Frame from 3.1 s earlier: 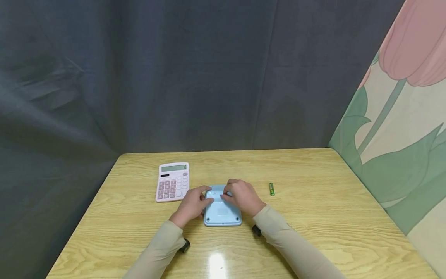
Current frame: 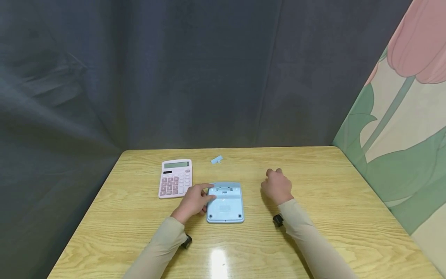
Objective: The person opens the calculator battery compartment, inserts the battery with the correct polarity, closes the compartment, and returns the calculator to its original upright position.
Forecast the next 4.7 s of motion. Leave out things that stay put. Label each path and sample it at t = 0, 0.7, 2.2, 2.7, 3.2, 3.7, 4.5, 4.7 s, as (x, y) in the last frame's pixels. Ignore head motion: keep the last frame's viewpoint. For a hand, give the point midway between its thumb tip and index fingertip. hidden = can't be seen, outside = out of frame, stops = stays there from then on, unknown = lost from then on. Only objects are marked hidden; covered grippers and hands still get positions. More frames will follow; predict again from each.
green battery: (272, 184) (270, 181) (221, 186) (221, 188) hidden hidden (222, 187) (223, 188)
right hand: (272, 181) (274, 183) (226, 186) (225, 188) (225, 189) (226, 190) (230, 190) (233, 190)

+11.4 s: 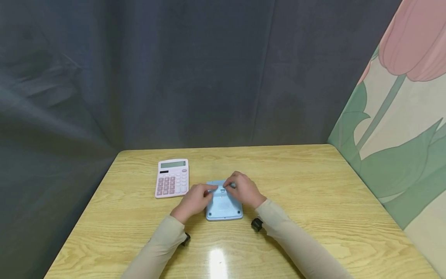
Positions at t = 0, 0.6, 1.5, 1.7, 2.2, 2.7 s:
light blue calculator: (224, 201) (226, 200) (224, 189) (222, 184) (214, 181) (217, 181)
left hand: (221, 191) (226, 195) (231, 186) (228, 183) (221, 180) (217, 180)
right hand: (230, 187) (240, 183) (237, 173) (233, 174) (222, 181) (220, 192)

